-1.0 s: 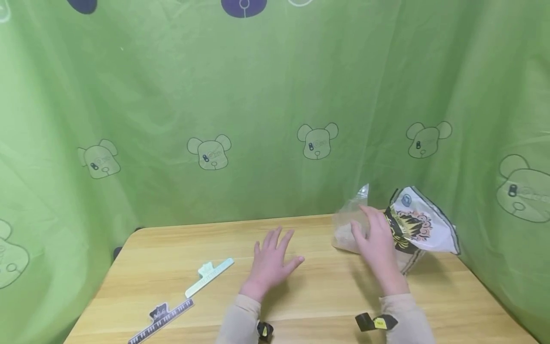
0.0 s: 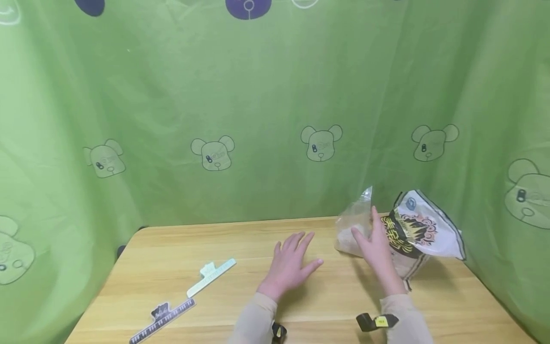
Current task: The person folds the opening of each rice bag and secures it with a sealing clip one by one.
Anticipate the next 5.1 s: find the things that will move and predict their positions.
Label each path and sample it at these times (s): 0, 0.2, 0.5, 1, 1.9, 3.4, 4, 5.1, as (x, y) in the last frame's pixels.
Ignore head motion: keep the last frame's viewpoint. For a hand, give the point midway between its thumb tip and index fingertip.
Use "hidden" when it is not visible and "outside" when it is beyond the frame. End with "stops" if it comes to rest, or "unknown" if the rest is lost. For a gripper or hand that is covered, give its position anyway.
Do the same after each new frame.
small clear plastic bag of rice: (353, 226) (353, 226) (353, 226) (352, 227) (351, 235) (346, 238) (336, 241) (324, 245)
left hand: (330, 243) (333, 238) (336, 230) (342, 229) (351, 238) (340, 228) (332, 229) (320, 236)
right hand: (377, 216) (377, 216) (376, 217) (376, 219) (376, 225) (369, 222) (359, 224) (344, 229)

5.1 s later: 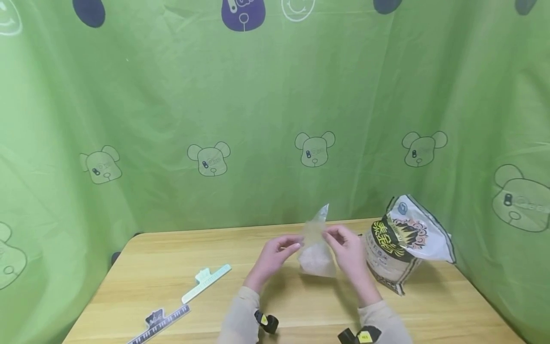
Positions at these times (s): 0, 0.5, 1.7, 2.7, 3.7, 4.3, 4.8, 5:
small clear plastic bag of rice: (317, 248) (307, 252) (286, 265) (285, 266) (280, 263) (272, 263) stops
left hand: (314, 240) (307, 245) (285, 259) (286, 260) (283, 264) (274, 263) stops
right hand: (337, 232) (328, 235) (305, 248) (307, 248) (305, 258) (296, 259) (296, 250) (298, 246)

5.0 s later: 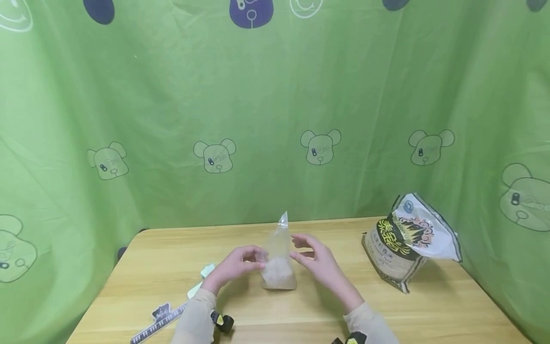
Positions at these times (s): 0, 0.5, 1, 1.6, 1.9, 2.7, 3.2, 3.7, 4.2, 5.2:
right hand: (304, 243) (302, 228) (297, 231) (297, 233) (298, 235) (300, 240) (301, 241) (297, 244) (293, 244) (299, 238)

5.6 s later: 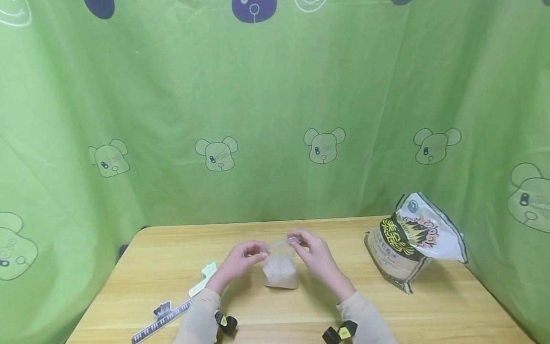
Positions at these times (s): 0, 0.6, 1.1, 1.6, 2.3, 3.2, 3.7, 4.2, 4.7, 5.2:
left hand: (282, 250) (281, 250) (282, 248) (283, 245) (285, 245) (289, 245) stops

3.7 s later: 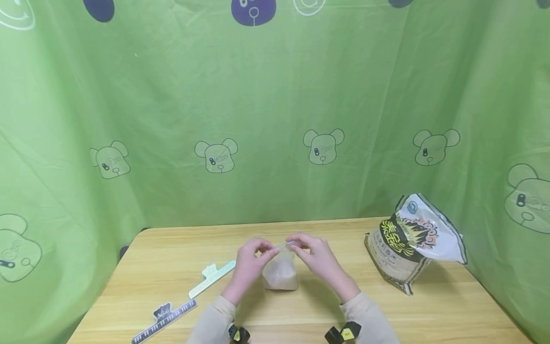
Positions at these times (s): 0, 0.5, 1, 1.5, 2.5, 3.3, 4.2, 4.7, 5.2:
left hand: (290, 248) (292, 246) (293, 246) (292, 247) (285, 248) (282, 249) (282, 250) (270, 244) (249, 236)

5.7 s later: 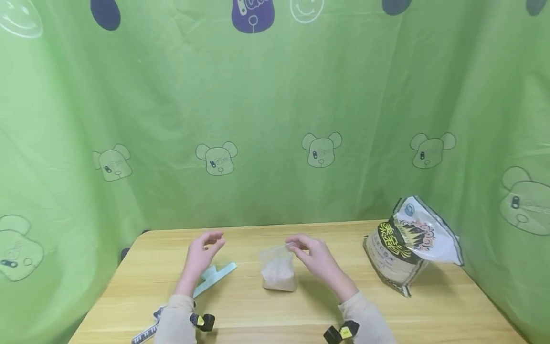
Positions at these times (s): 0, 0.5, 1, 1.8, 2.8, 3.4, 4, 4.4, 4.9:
mint green sealing clip: (213, 279) (213, 279) (213, 279) (213, 279) (216, 277) (216, 276) (218, 268) (221, 260) (232, 251)
left hand: (237, 235) (230, 245) (228, 259) (226, 272) (227, 270) (227, 265) (231, 259) (234, 254) (241, 247)

